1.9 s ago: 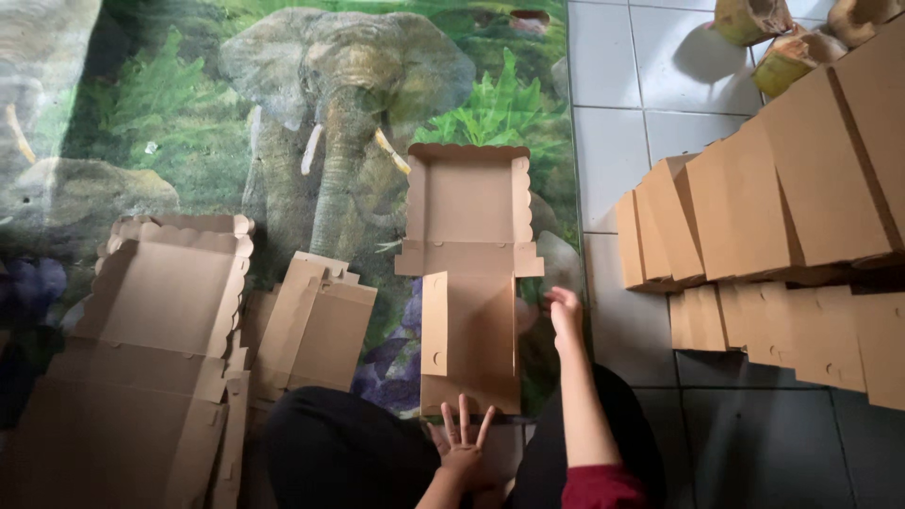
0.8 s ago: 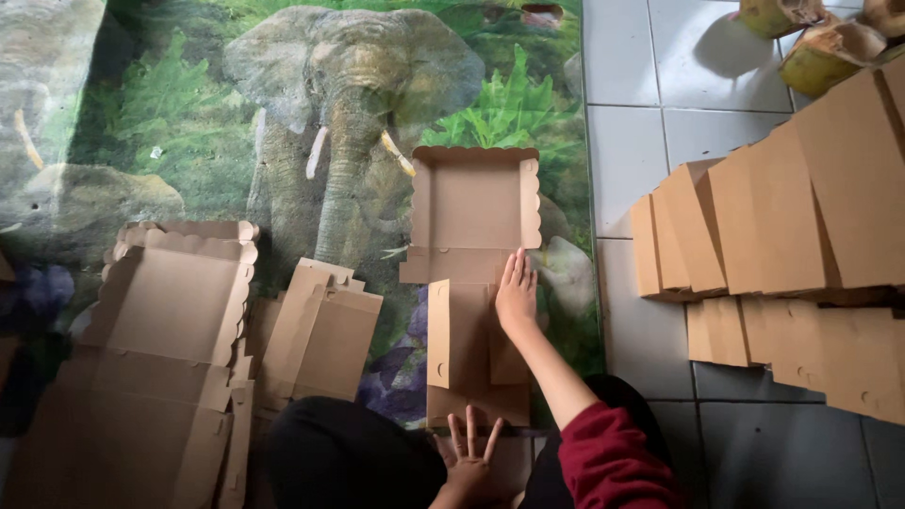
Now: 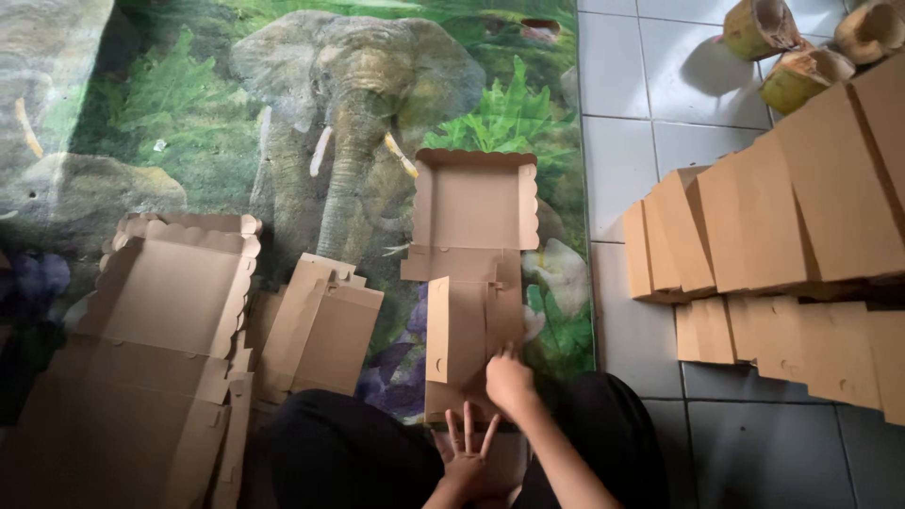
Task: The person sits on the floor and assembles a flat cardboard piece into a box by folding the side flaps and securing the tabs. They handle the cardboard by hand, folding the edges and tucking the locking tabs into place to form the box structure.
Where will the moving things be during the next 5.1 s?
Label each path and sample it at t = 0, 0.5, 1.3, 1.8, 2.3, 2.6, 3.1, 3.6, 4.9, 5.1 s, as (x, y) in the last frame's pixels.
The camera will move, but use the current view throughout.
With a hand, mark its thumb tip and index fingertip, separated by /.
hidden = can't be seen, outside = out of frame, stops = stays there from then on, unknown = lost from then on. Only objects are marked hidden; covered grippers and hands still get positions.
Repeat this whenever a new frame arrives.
left hand: (485, 445)/(498, 417) (494, 450)/(497, 428) (488, 444)/(500, 415) (488, 442)/(499, 415) (489, 451)/(487, 429) (492, 461)/(493, 425) (465, 380)/(435, 361) (427, 375)/(420, 374) (453, 381)/(448, 384) (454, 382)/(447, 387)
right hand: (497, 365)/(500, 348) (414, 318)/(385, 297) (443, 284)/(437, 253) (439, 297)/(430, 267) (436, 350)/(432, 322) (467, 408)/(432, 383) (499, 411)/(480, 391) (451, 427)/(467, 421) (466, 386)/(463, 384) (463, 390)/(464, 391)

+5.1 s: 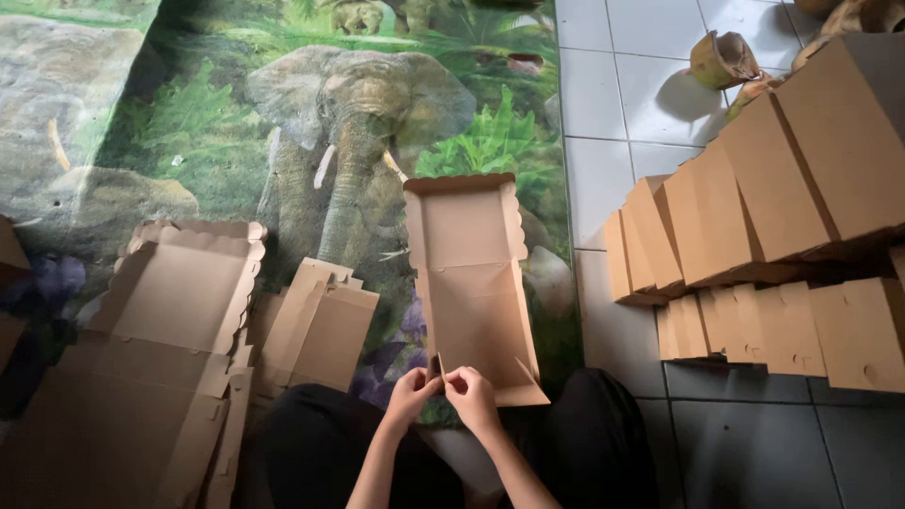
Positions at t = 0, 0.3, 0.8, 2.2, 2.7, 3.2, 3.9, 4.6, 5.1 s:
left hand: (440, 378)/(433, 383) (436, 381)/(428, 388) (435, 384)/(433, 386) (461, 396)/(462, 373) (499, 402)/(486, 400) (490, 384)/(485, 389) (494, 383)/(490, 389) (480, 387)/(488, 383) (494, 386)/(495, 382)
right hand: (447, 384)/(448, 384) (446, 383)/(441, 376) (458, 388)/(446, 376) (514, 363)/(525, 357) (500, 383)/(503, 375) (492, 381)/(499, 373) (491, 380)/(497, 369) (487, 379)/(505, 381) (502, 387)/(508, 397)

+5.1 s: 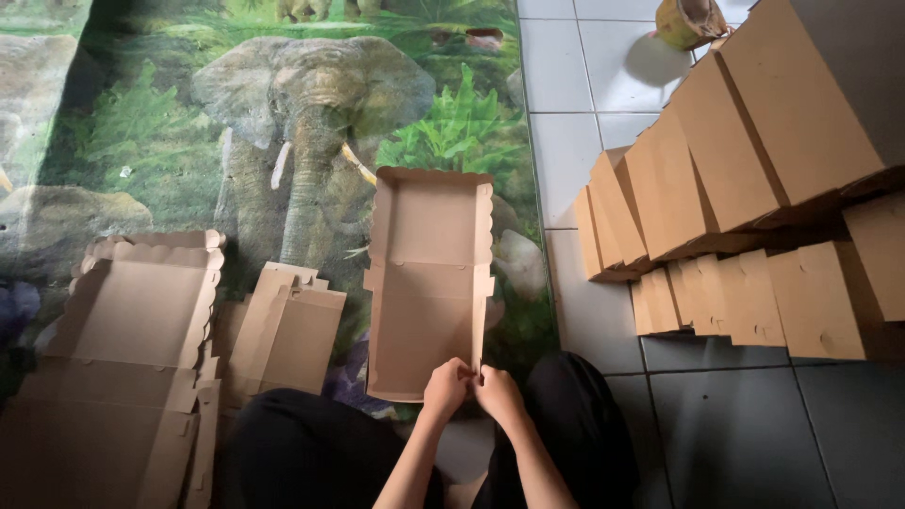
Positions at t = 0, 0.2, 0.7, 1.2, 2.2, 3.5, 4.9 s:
brown cardboard box with scalloped lid: (428, 286) (428, 285) (428, 289) (428, 289) (430, 302) (427, 310) (434, 312)
left hand: (466, 377)/(467, 374) (441, 362)/(445, 352) (367, 352)/(358, 337) (372, 369)/(374, 338) (381, 344)/(379, 329) (374, 340)/(373, 347) (395, 344)/(391, 342)
right hand: (475, 378)/(482, 386) (474, 373)/(482, 390) (480, 383)/(484, 403) (470, 375)/(487, 389) (376, 320)/(393, 312) (376, 326)/(375, 326) (361, 316)/(359, 301)

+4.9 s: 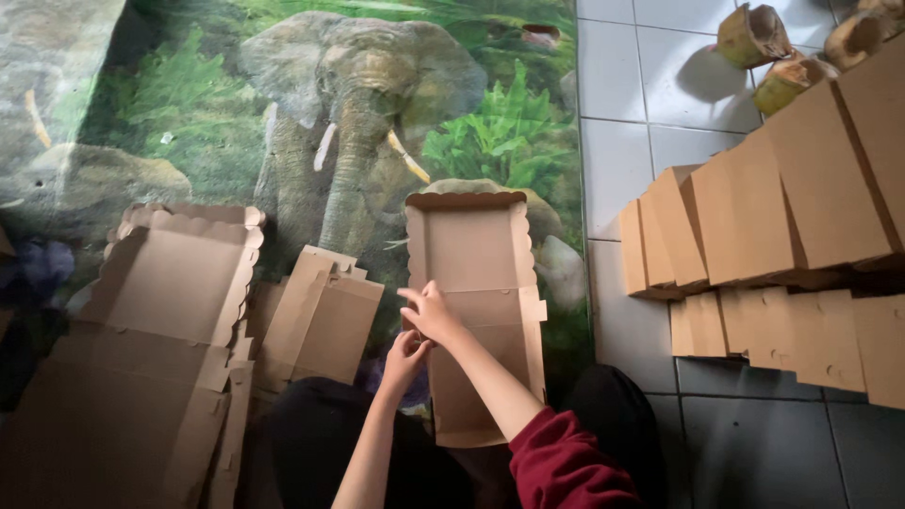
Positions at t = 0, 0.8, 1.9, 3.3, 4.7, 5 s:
left hand: (432, 342)/(427, 340) (420, 335)/(418, 335) (429, 341)/(418, 347) (530, 373)/(529, 338) (522, 340)/(516, 339) (515, 347)/(510, 342)
right hand: (403, 312)/(401, 296) (440, 305)/(442, 302) (434, 340)/(435, 335) (538, 327)/(540, 336) (513, 351)/(530, 334) (516, 342)/(526, 335)

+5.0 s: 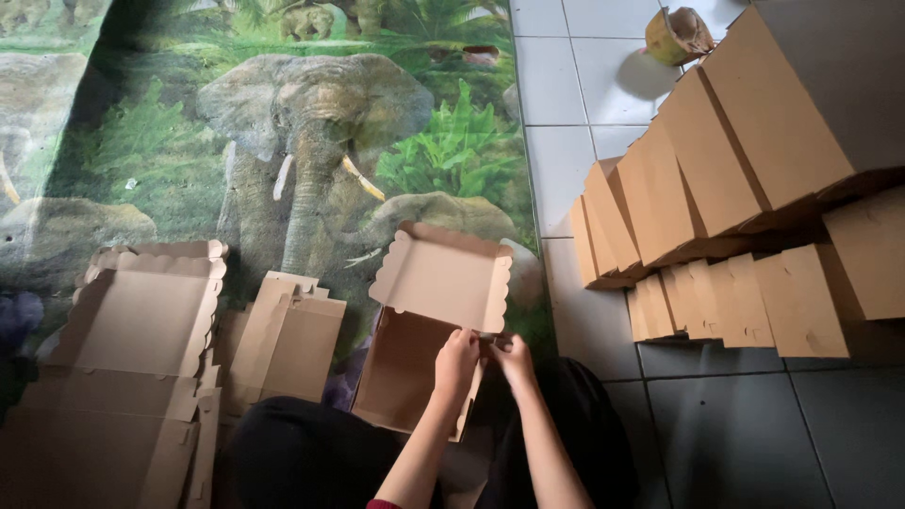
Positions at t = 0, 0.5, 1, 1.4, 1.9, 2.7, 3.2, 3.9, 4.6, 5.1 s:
brown cardboard box with scalloped lid: (431, 328) (433, 329) (431, 330) (433, 329) (436, 329) (437, 307) (436, 299) (461, 338) (487, 347) (490, 354)
left hand: (478, 349)/(473, 344) (478, 351)/(475, 351) (476, 341)/(472, 342) (475, 342)/(473, 344) (449, 349)/(447, 340) (357, 372)/(352, 345) (367, 368)/(366, 346) (404, 395)/(404, 384) (448, 408)/(451, 406) (440, 399)/(443, 395)
right hand: (481, 344)/(492, 337) (479, 347)/(485, 340) (477, 337)/(485, 335) (478, 343)/(488, 347) (485, 347)/(490, 359) (498, 285)/(503, 297) (495, 288)/(502, 280) (480, 414)/(477, 402) (467, 402)/(474, 386) (468, 406)/(478, 379)

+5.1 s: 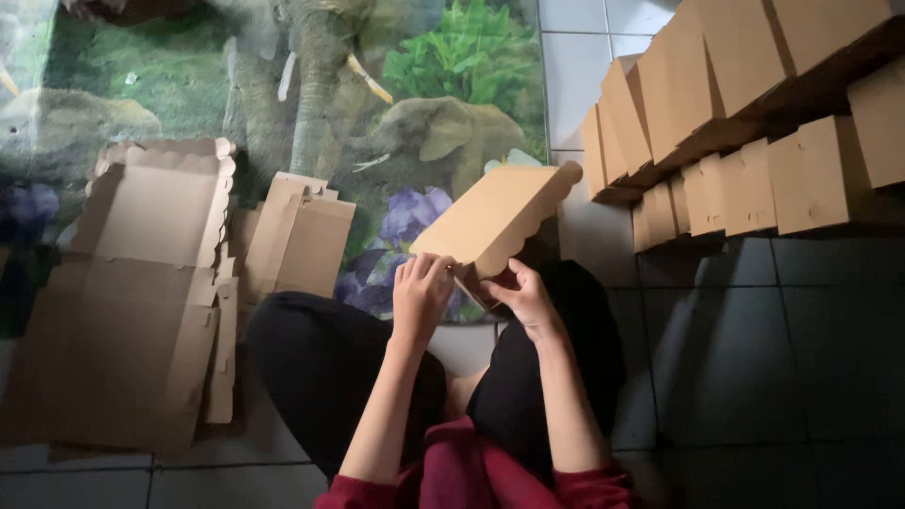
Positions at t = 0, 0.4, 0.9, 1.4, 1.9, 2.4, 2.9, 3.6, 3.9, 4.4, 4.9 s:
brown cardboard box with scalloped lid: (498, 233) (484, 228) (479, 230) (476, 228) (477, 229) (475, 228) (471, 223) (459, 230) (460, 228) (464, 237) (442, 254)
left hand: (449, 272)/(452, 267) (457, 288)/(452, 285) (460, 291)/(457, 289) (466, 291)/(464, 287) (480, 301)/(482, 281) (472, 299)/(467, 266) (473, 299)/(466, 261) (436, 283)/(440, 285) (441, 280)/(432, 288) (427, 276)/(423, 270) (373, 248)/(383, 241)
right hand: (475, 283)/(485, 261) (475, 282)/(480, 277) (478, 292)/(476, 284) (475, 291)/(473, 283) (478, 291)/(480, 278) (467, 276)/(476, 271) (459, 276)/(466, 271) (437, 286)/(450, 278) (481, 291)/(480, 279) (551, 272)/(551, 263) (515, 246)/(515, 232)

